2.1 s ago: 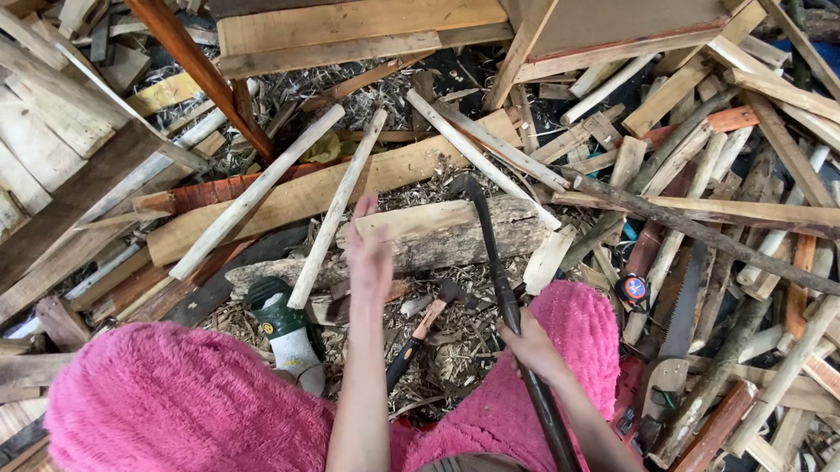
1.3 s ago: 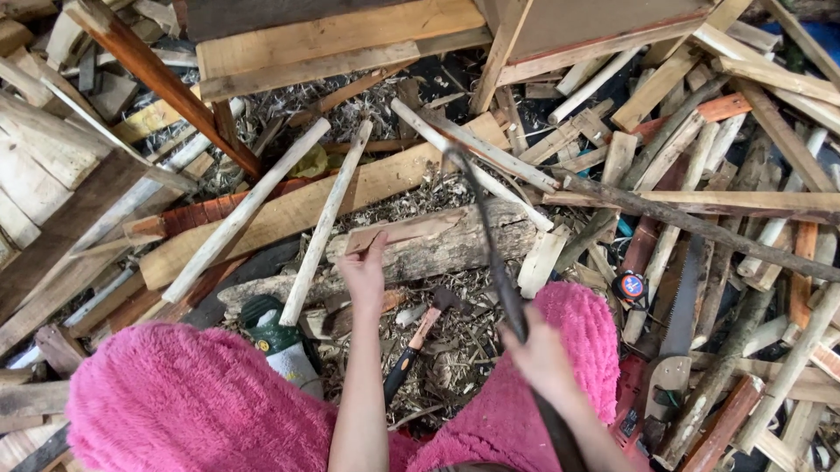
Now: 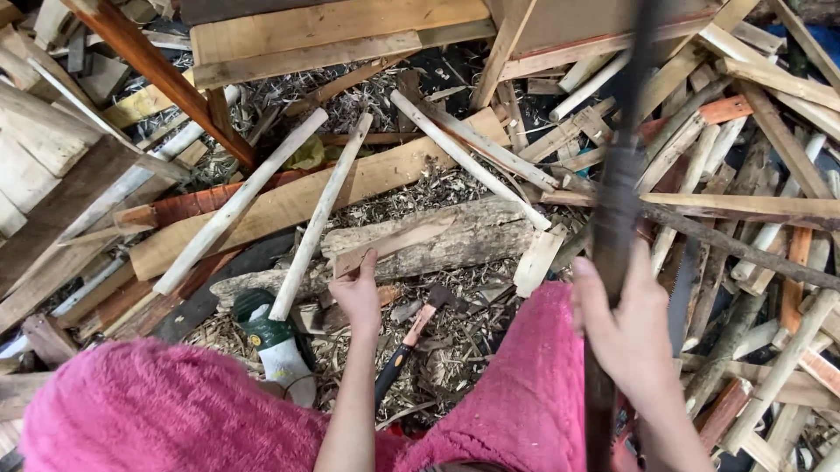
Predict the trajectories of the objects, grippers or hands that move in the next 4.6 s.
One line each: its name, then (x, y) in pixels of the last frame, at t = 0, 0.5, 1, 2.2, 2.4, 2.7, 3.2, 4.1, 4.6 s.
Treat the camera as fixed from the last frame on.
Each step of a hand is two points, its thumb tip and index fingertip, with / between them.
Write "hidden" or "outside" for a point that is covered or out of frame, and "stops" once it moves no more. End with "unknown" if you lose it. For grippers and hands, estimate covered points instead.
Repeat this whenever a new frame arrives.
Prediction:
long-handled black billhook: (613, 229) (502, 308) (531, 343) (561, 252) (498, 321) (517, 284) (497, 323) (498, 324) (493, 330)
left hand: (373, 251)/(370, 281) (379, 254)/(366, 250) (379, 258)/(365, 251) (375, 244)/(363, 239) (375, 241)/(367, 240) (368, 254)/(357, 249) (374, 254)/(356, 247) (361, 253)/(353, 253) (356, 248)/(347, 229)
right hand: (581, 260)/(594, 247) (498, 323)/(501, 329) (516, 295)/(527, 278) (528, 279)/(563, 264) (488, 333)/(505, 325) (501, 296)/(515, 300) (483, 346)/(497, 341) (494, 342)/(496, 340) (491, 353)/(492, 352)

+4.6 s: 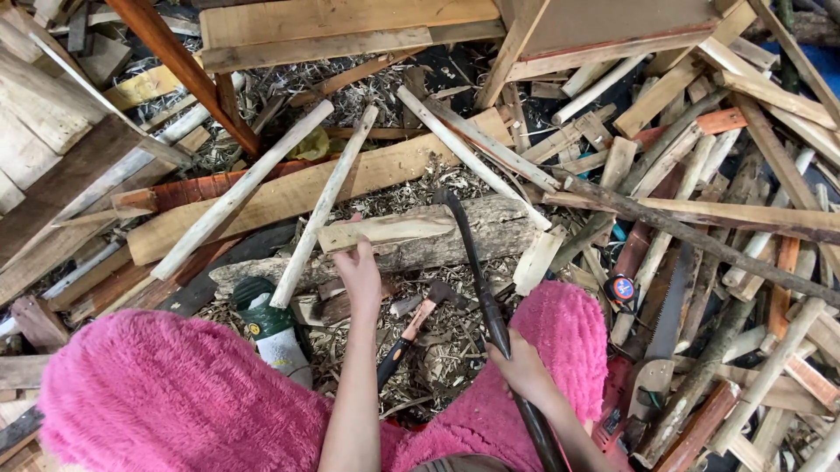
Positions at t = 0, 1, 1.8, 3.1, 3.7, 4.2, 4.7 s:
long-handled black billhook: (495, 325) (497, 316) (495, 314) (529, 348) (554, 250) (511, 302) (495, 315)
short flat piece of wood: (386, 231) (385, 241) (390, 246) (400, 250) (399, 245) stops
left hand: (364, 237)/(356, 218) (352, 235)/(352, 255) (354, 251)/(347, 262) (370, 249)/(356, 266) (368, 248)/(358, 266) (363, 247)/(355, 264) (363, 240)/(354, 258)
right hand: (492, 348)/(493, 347) (497, 341)/(501, 333) (490, 330)/(494, 337) (498, 313)/(515, 298) (536, 291)/(553, 292) (497, 328)/(514, 313) (480, 335)/(497, 338)

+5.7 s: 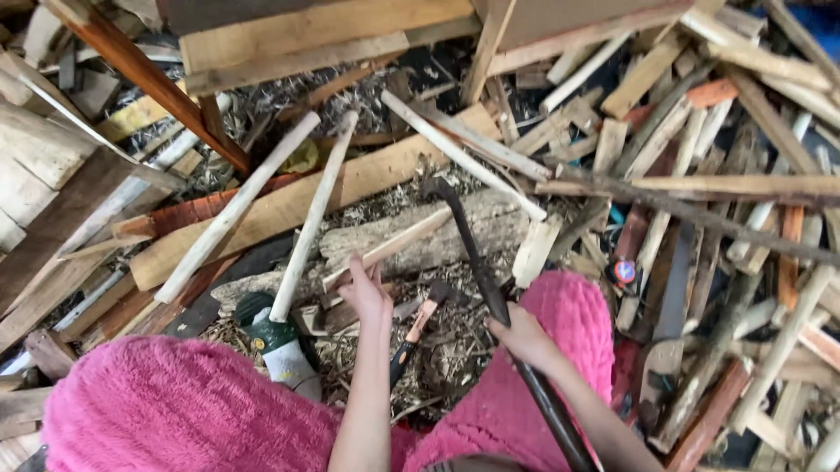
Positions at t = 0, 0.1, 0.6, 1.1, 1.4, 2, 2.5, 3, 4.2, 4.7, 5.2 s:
long-handled black billhook: (499, 312) (502, 303) (497, 311) (499, 322) (526, 266) (494, 306) (490, 314) (492, 314) (504, 304) (498, 310) (510, 296)
left hand: (354, 251)/(348, 269) (356, 253)/(348, 271) (356, 249)/(345, 269) (346, 254)/(360, 259) (346, 255)/(355, 264) (353, 256)/(358, 255) (352, 248)/(356, 251) (354, 245)/(356, 237) (353, 248)/(345, 246) (359, 256)/(344, 252) (347, 257)/(343, 274)
right hand: (491, 323)/(497, 325) (493, 317)/(500, 325) (487, 333)/(509, 320) (489, 346)/(487, 315) (517, 312)/(542, 243) (497, 344)/(501, 296) (500, 364)/(503, 316) (501, 349)/(502, 304) (508, 354)/(518, 297) (504, 351)/(509, 310) (512, 336)/(521, 283)

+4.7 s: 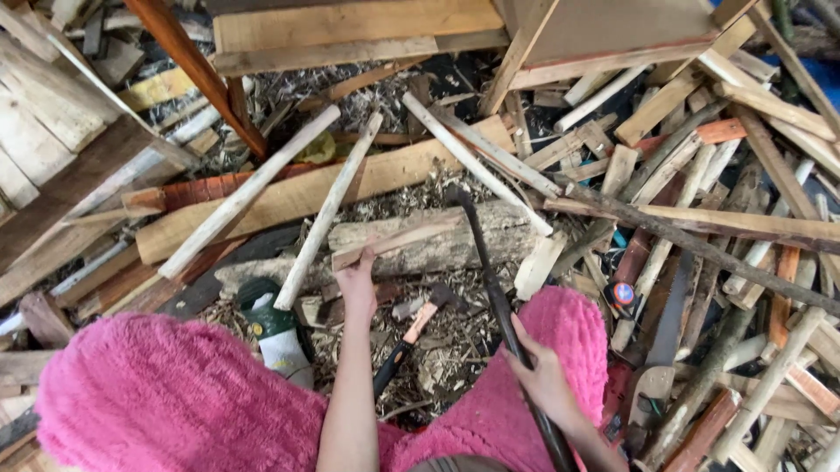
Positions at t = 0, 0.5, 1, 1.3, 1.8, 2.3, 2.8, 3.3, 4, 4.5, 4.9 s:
long-handled black billhook: (503, 319) (517, 305) (501, 327) (558, 280) (500, 324) (570, 274) (512, 316) (567, 271) (587, 248) (502, 319) (580, 261)
left hand: (370, 251)/(354, 246) (358, 250)/(350, 267) (369, 252)/(357, 256) (372, 251)/(356, 257) (373, 255)/(366, 251) (370, 245)/(356, 263) (374, 256)/(369, 259) (373, 249)/(357, 267) (369, 257)/(357, 271) (373, 257)/(366, 256) (370, 257)/(357, 274)
right hand: (505, 359)/(513, 320) (516, 344)/(530, 294) (506, 365)/(515, 331) (552, 340)/(574, 293) (507, 364)/(516, 326) (550, 338)/(581, 293) (522, 345)/(523, 309) (543, 335)/(577, 281) (573, 319)/(602, 270) (506, 351)/(514, 318) (559, 328)/(599, 284)

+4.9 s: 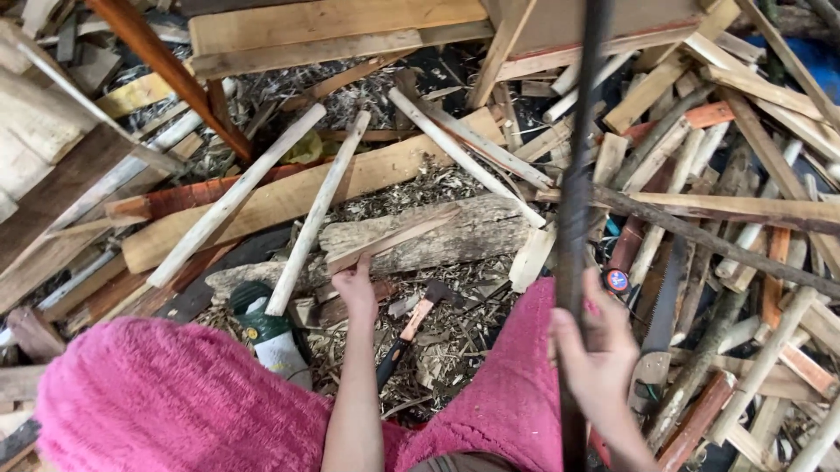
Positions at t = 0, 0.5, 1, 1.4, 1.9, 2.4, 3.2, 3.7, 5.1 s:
long-handled black billhook: (571, 249) (510, 299) (502, 312) (526, 283) (502, 306) (635, 230) (623, 227) (505, 313) (488, 320)
left hand: (364, 256)/(351, 272) (373, 256)/(365, 255) (354, 251)/(355, 251) (367, 255)/(352, 273) (353, 259)/(355, 250) (372, 254)/(363, 266) (369, 257)/(357, 276) (367, 258)/(354, 257) (357, 228)/(346, 225)
right hand: (554, 318)/(591, 272) (512, 335)/(521, 297) (503, 340)/(508, 311) (526, 324)/(538, 279) (506, 342)/(512, 310) (604, 308)/(650, 268) (596, 309)/(639, 264) (513, 337)/(514, 307) (496, 350)/(498, 315)

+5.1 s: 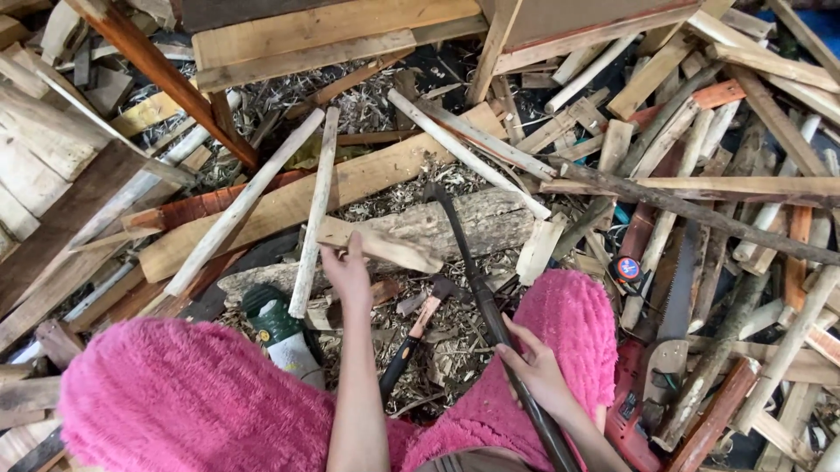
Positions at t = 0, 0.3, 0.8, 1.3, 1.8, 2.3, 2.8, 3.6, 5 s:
long-handled black billhook: (492, 320) (512, 304) (491, 317) (518, 319) (508, 273) (487, 304) (525, 243) (524, 247) (492, 308)
short flat piece of wood: (379, 245) (374, 236) (378, 234) (381, 233) (381, 236) (383, 231) (383, 231) (383, 234) (387, 227)
left hand: (356, 234)/(346, 232) (342, 241)/(330, 239) (342, 235)/(344, 228) (353, 233)/(364, 250) (355, 236)/(367, 257) (356, 229)/(364, 243) (362, 233)/(361, 252) (359, 235)/(362, 257) (355, 228)/(354, 238)
right hand: (500, 350)/(502, 315) (519, 349)/(526, 311) (494, 363)/(501, 319) (505, 329)/(515, 285) (513, 332)/(526, 274) (491, 333)/(494, 299) (525, 312)/(547, 249) (526, 312)/(538, 262) (505, 330)/(503, 298)

